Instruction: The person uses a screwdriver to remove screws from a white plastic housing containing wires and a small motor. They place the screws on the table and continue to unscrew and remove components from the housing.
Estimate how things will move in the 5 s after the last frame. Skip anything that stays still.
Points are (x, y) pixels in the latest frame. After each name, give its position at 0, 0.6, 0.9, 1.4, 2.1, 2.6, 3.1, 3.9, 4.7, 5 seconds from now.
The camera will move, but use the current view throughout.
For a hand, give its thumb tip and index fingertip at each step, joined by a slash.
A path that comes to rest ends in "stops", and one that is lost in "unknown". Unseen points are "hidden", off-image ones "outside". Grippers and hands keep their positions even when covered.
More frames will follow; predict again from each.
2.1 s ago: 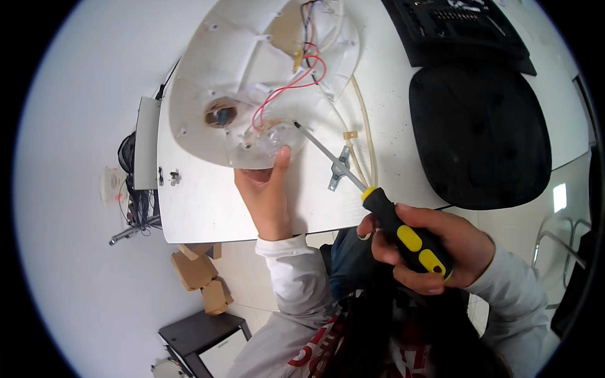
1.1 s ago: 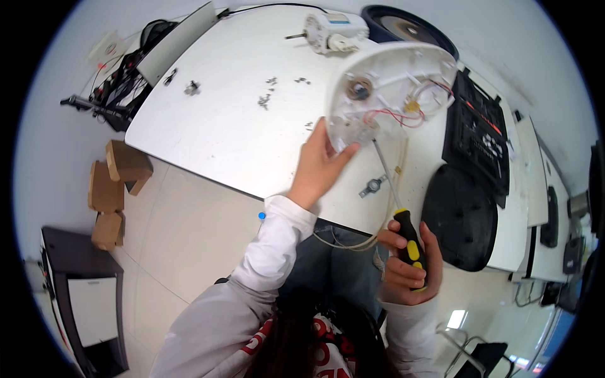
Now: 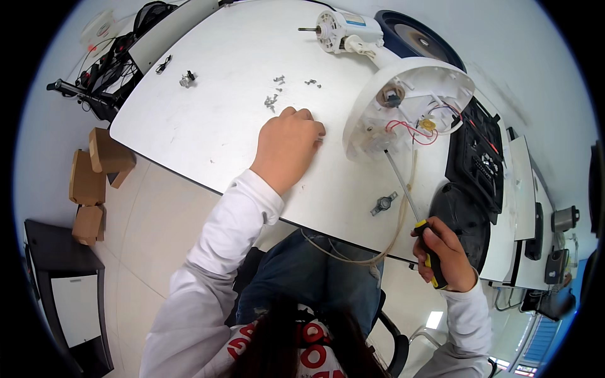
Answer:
black and yellow screwdriver: (422, 227) (413, 229) (413, 229) (422, 239) (426, 239) (422, 234) (419, 231) (416, 231) stops
small metal screw: (320, 133) (320, 131) (316, 131) (327, 142) (351, 169) (354, 171) (352, 168) (352, 168) (350, 169) (348, 172)
left hand: (312, 142)/(318, 136) (314, 141)/(319, 131) (309, 138)/(314, 130) (310, 134)/(310, 134) (342, 170)/(341, 163) (344, 172)/(343, 165) (343, 169)/(342, 162) (347, 165)/(342, 161) (344, 165)/(339, 162) (342, 169)/(338, 167)
right hand: (426, 230)/(416, 237) (427, 230)/(404, 237) (428, 239)/(403, 235) (433, 255)/(413, 243) (436, 258)/(447, 236) (429, 252)/(441, 231) (426, 250)/(438, 227) (423, 251)/(433, 227) stops

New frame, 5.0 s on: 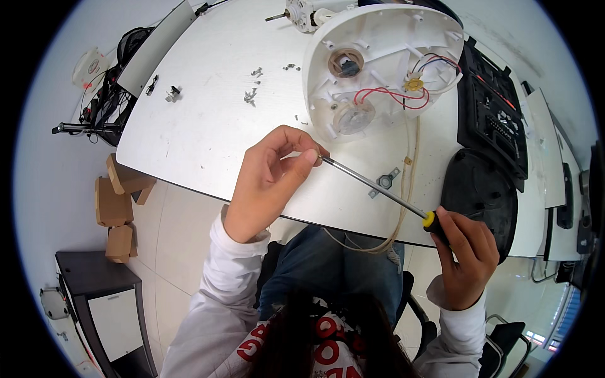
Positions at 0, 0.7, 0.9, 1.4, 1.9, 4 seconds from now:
black and yellow screwdriver: (423, 215) (418, 216) (409, 219) (395, 226) (389, 231) hidden
small metal screw: (320, 157) (316, 151) (302, 146) (283, 145) (279, 151) (297, 140)
left hand: (317, 153)/(317, 152) (310, 144)/(310, 143) (292, 139)/(293, 132) (277, 139)/(269, 122) (275, 145)/(266, 128) (292, 140)/(293, 127)
right hand: (434, 234)/(442, 209) (429, 237)/(436, 211) (418, 242)/(428, 213) (403, 253)/(413, 216) (398, 260)/(403, 218) unknown

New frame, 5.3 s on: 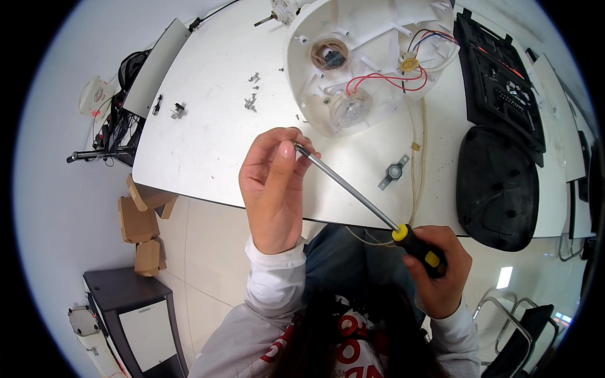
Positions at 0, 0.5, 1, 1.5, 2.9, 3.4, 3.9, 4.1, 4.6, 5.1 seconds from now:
black and yellow screwdriver: (393, 226) (394, 226) (430, 214) (421, 207) (417, 206) (419, 206) (421, 205) (421, 206) (419, 208) (414, 233)
small metal screw: (294, 144) (294, 140) (364, 118) (350, 109) (350, 108) (351, 107) (353, 106) (351, 108) (349, 109) (331, 136)
left hand: (287, 148)/(293, 133) (290, 146)/(291, 118) (297, 141)/(279, 116) (347, 117)/(308, 82) (347, 103)/(316, 87) (348, 103)/(318, 88) (349, 103)/(316, 86) (347, 105)/(315, 87) (330, 110)/(297, 96) (314, 143)/(331, 134)
right hand: (402, 259)/(417, 233) (402, 259)/(417, 233) (433, 256)/(448, 229) (426, 249)/(441, 220) (423, 250)/(439, 222) unknown

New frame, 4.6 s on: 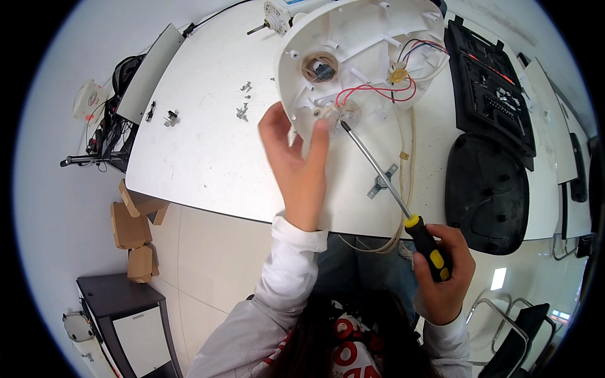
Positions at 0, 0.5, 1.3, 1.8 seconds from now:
black and yellow screwdriver: (408, 215) (404, 239) stops
small metal screw: (340, 119) (322, 146) (312, 149) (312, 158)
left hand: (321, 120)/(289, 106) (305, 154)/(322, 144) (296, 151)/(313, 148) (301, 154)/(312, 150)
right hand: (415, 259)/(430, 231) (413, 276)/(427, 249) stops

